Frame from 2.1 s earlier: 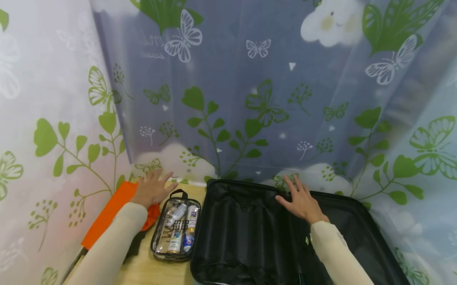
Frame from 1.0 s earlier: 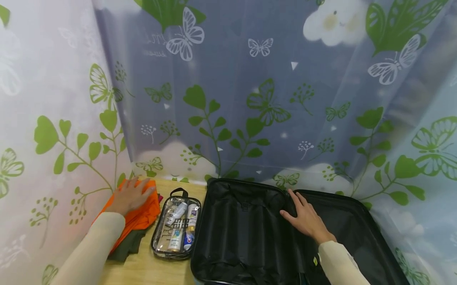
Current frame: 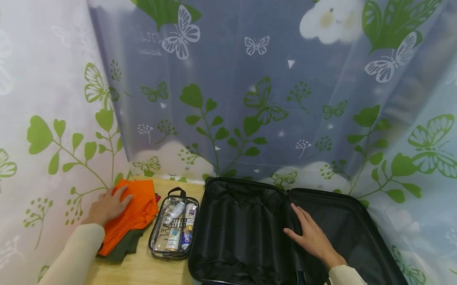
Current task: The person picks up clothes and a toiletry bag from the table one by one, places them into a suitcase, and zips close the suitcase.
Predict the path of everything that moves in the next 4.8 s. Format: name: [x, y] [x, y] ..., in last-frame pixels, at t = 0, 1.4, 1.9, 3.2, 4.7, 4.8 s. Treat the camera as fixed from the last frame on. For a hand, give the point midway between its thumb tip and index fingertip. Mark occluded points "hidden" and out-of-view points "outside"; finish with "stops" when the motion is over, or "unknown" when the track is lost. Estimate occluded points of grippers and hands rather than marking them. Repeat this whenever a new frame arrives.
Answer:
orange folded garment: [126, 213] [126, 213] [126, 213] [136, 197] [173, 188] [177, 188]
left hand: [134, 189] [118, 197] [122, 199] [134, 179] [170, 169] [174, 168]
right hand: [284, 213] [282, 223] stops

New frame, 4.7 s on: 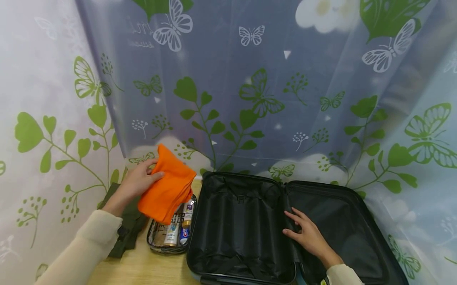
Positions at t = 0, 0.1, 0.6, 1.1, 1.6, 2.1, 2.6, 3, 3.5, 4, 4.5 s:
orange folded garment: [168, 184] [171, 184] [186, 183] [201, 182] [219, 188] [236, 200] [249, 206] [259, 211] [269, 215] [276, 215] [270, 221]
left hand: [166, 165] [170, 164] [184, 163] [198, 163] [217, 167] [234, 178] [244, 184] [254, 188] [263, 192] [270, 191] [259, 200]

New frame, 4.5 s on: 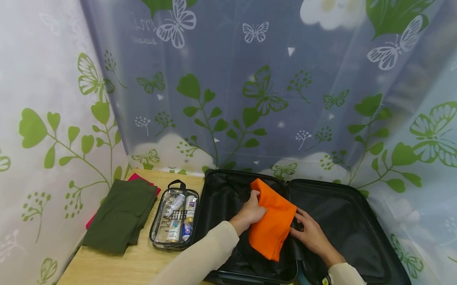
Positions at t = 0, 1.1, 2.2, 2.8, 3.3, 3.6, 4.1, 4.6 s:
orange folded garment: [272, 219] [255, 225] stops
left hand: [261, 198] [230, 202] [193, 186] [155, 190] [127, 196] [119, 197] [113, 201] [114, 199]
right hand: [285, 216] [283, 214] [286, 217] [287, 218] [286, 218] [287, 219] [285, 222] [285, 227]

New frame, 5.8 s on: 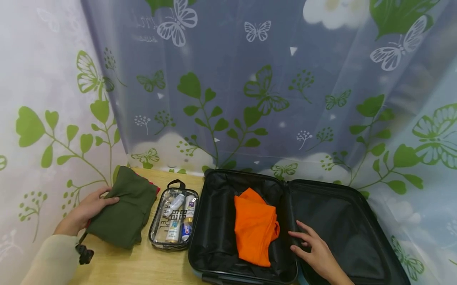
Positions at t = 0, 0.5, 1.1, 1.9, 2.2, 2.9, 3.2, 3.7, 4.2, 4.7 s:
olive green folded garment: [125, 207] [132, 193] [155, 182] [184, 183] [199, 185] [227, 195] [237, 197] [250, 206] [259, 213] [266, 216]
left hand: [124, 190] [131, 176] [152, 164] [183, 165] [197, 167] [224, 174] [236, 177] [249, 185] [259, 191] [264, 194]

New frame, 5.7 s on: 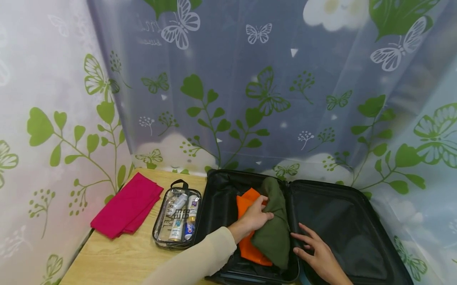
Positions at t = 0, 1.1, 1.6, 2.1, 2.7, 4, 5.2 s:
olive green folded garment: [273, 223] [261, 229] stops
left hand: [270, 203] [233, 196] [214, 192] [195, 190] [168, 187] [140, 191] [125, 197]

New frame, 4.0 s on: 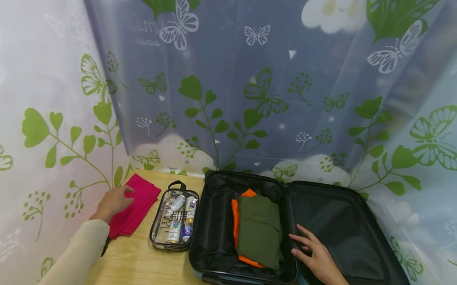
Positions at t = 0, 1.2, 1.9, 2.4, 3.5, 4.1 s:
left hand: [137, 193] [122, 198] [121, 202] [122, 205] [127, 199] [131, 189]

